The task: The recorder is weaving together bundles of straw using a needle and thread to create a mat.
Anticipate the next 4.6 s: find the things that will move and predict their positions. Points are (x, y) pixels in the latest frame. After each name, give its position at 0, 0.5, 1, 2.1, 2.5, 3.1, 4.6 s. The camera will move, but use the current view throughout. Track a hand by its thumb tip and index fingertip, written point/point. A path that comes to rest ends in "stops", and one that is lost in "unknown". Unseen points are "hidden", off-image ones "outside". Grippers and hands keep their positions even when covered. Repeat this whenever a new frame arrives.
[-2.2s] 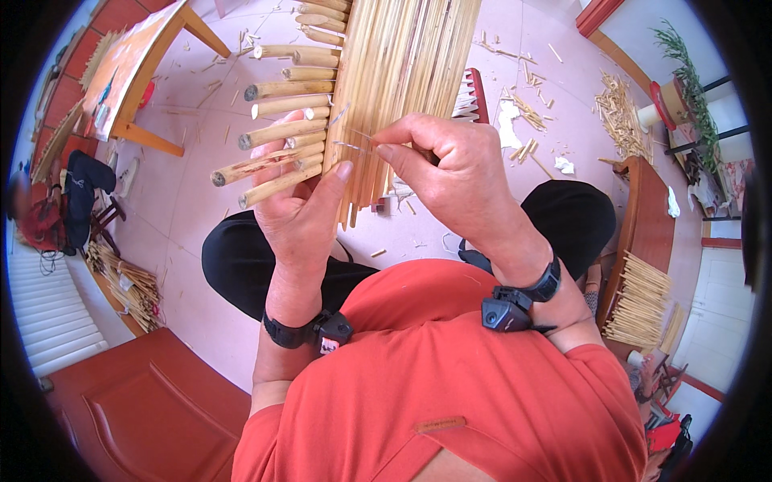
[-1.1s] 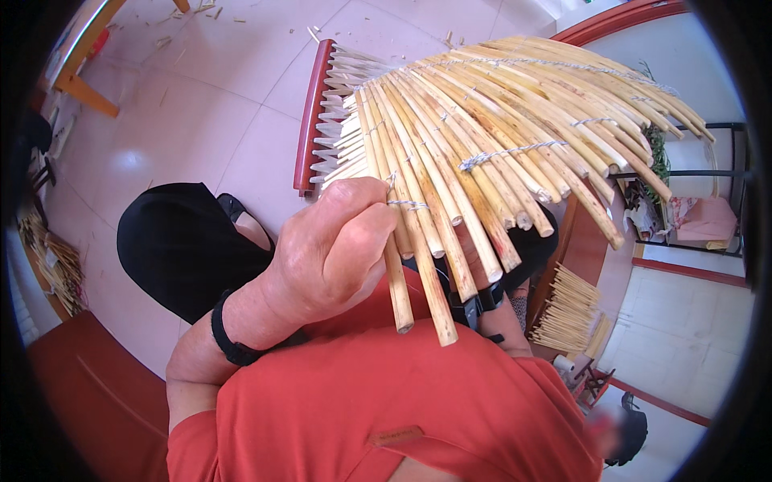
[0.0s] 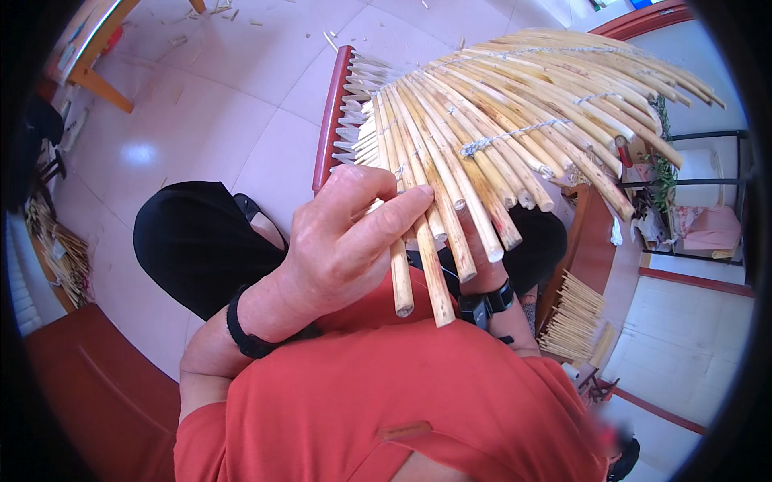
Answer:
woven straw mat: (495, 133) (426, 73) (340, 24) (388, 28) (418, 118) stops
metal sewing needle: hidden (394, 147) (303, 102) (331, 79) (373, 145) (382, 117) (389, 136)
white thread: (402, 181) (393, 177) (302, 124) (315, 84) (367, 160) (378, 154) (358, 171)
left hand: (406, 216)/(418, 191) (351, 166)/(356, 127) (281, 141)/(250, 96) (304, 114)/(272, 71) (347, 165)/(336, 142) (343, 172)/(334, 151) (318, 180)/(320, 182)
right hand: (439, 190)/(434, 158) (412, 152)/(400, 153) (325, 119)/(316, 124) (352, 98)/(351, 93) (381, 150)/(379, 153) (392, 125)/(388, 127) (397, 142)/(392, 144)

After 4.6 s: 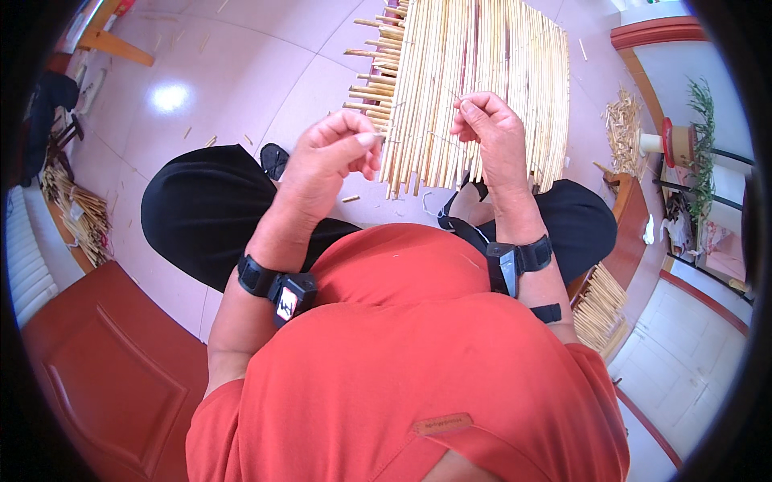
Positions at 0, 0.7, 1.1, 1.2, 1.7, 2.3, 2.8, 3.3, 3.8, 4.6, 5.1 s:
metal sewing needle: (454, 94) (467, 103) (467, 123) hidden hidden hidden hidden (438, 89) hidden hidden hidden
white thread: (416, 130) (342, 113) (356, 63) (397, 102) (405, 94) (412, 86) (411, 84) (411, 83) (413, 78) (413, 78) (415, 85)
left hand: (369, 137)/(372, 139) (326, 124)/(332, 125) (335, 83)/(340, 84) (364, 75)/(370, 75) (349, 103)/(319, 74) (359, 120)/(360, 123) (356, 121)/(359, 127) (349, 124)/(347, 124) (351, 126)/(359, 107) (365, 136)/(389, 123) (353, 128)/(370, 115)
right hand: (463, 102)/(455, 103) (471, 111)/(478, 118) (446, 125)/(451, 129) (430, 129)/(435, 135) (430, 88)/(430, 93) (442, 85)/(448, 93) unknown

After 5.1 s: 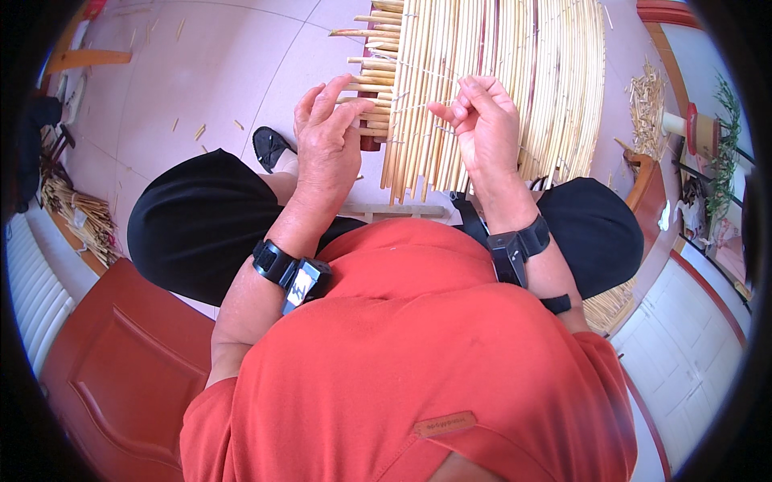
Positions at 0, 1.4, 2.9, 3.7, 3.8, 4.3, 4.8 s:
metal sewing needle: hidden hidden hidden hidden hidden (500, 114) (492, 128)
white thread: (422, 70) (427, 67) (411, 65) (395, 151) (382, 148) (346, 165) (316, 160)
left hand: (349, 122)/(369, 107) (381, 134)/(401, 105) (358, 116)/(374, 92) (367, 152)/(372, 149) (361, 160)/(363, 159) (310, 186)/(315, 185) (301, 177)/(308, 177)
right hand: (469, 81)/(469, 87) (467, 79)/(467, 82) (442, 74)/(439, 81) (423, 138)/(424, 144) (454, 132)/(451, 137) (518, 118)/(515, 123) (467, 140)/(475, 143)

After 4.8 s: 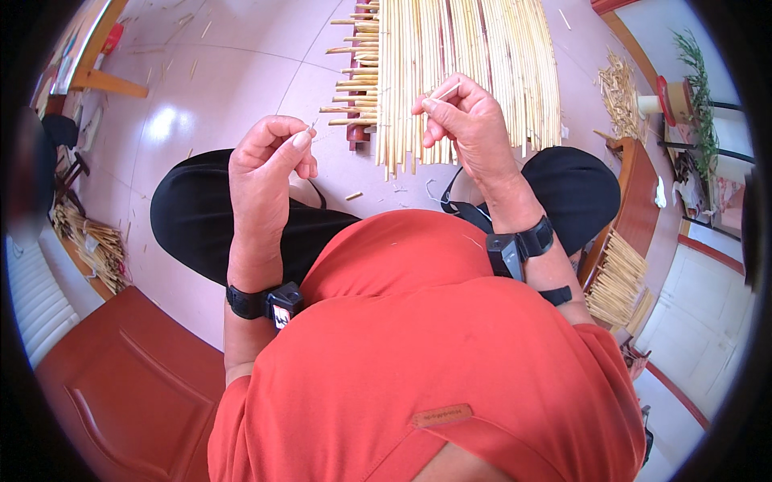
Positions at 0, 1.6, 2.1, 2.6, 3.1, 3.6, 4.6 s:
woven straw mat: (464, 58) (464, 58) (453, 60) (464, 48) (562, 154) (562, 177) (574, 177)
metal sewing needle: (444, 92) (428, 79) (327, 63) (508, 66) (693, 148) (687, 183) (700, 197)
white thread: (316, 120) (364, 145) (358, 81) (348, 94) (527, 277) (565, 262) (557, 235)
left hand: (304, 133)/(310, 134) (349, 128)/(348, 134) (307, 127)/(309, 134) (246, 141)/(249, 157) (513, 269)/(507, 263) (521, 295)/(518, 292) (525, 273)/(518, 265)
right hand: (427, 103)/(434, 106) (429, 75)/(430, 82) (339, 68)/(340, 62) (357, 33)/(358, 29) (688, 159)/(673, 145) (683, 188)/(672, 174) (704, 205)/(694, 186)

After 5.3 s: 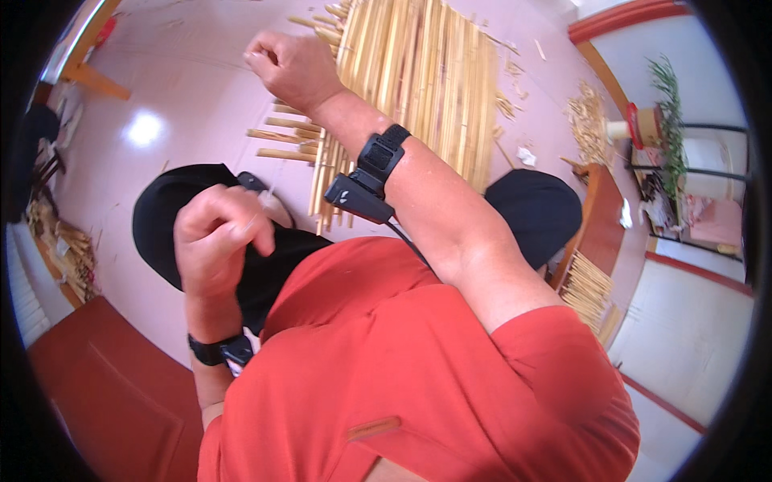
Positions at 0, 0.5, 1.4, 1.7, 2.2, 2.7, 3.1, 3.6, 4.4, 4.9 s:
woven straw mat: (410, 90) (404, 93) (404, 93) (404, 93) (404, 93) (390, 75) (349, 60) (359, 48) (410, 84) (410, 84)
metal sewing needle: (474, 148) (299, 124) (339, 109) (350, 103) (375, 106) (434, 56) hidden hidden (392, 147) (400, 154)
white thread: (289, 181) (291, 142) (273, 154) (272, 139) (372, 120) (371, 129) (313, 113) (319, 94) (387, 138) (398, 143)
left hand: (247, 223)/(244, 232) (278, 147)/(279, 153) (229, 147)/(235, 150) (242, 98)/(245, 102) (367, 126)/(365, 131) (356, 122)/(347, 129) (344, 109)/(329, 129) (319, 115)/(336, 119) (380, 137)/(377, 138) (389, 140)/(388, 142)
right hand: (254, 55)/(260, 57) (306, 123)/(302, 118) (345, 105)/(340, 111) (355, 110)/(353, 111) (374, 117)/(374, 116) (443, 61)/(431, 61) (390, 71)/(381, 68) (384, 79)/(380, 79) (398, 148)/(399, 148) (407, 156)/(408, 154)

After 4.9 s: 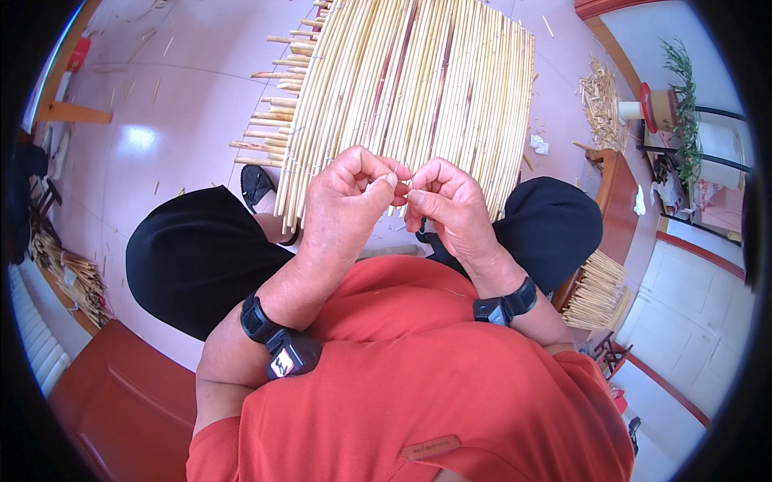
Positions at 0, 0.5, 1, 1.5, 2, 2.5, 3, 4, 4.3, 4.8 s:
metal sewing needle: (404, 190) (399, 187) (401, 181) (410, 154) (392, 187) (386, 186) stops
white thread: (401, 181) (395, 180) (397, 180) (405, 178) (380, 158) (377, 158) (381, 171) stops
left hand: (390, 177)/(388, 183) (384, 176)/(384, 180) (384, 177)/(386, 177) (398, 184)/(396, 189) (369, 163)/(370, 168) stops
right hand: (413, 193)/(413, 189) (406, 190)/(406, 188) (406, 187)/(405, 184) (409, 168)/(414, 177) (402, 184)/(401, 188) (395, 183)/(396, 186) (393, 183)/(393, 186) (390, 187)/(390, 190) (390, 186)/(390, 190) (394, 180)/(391, 187)

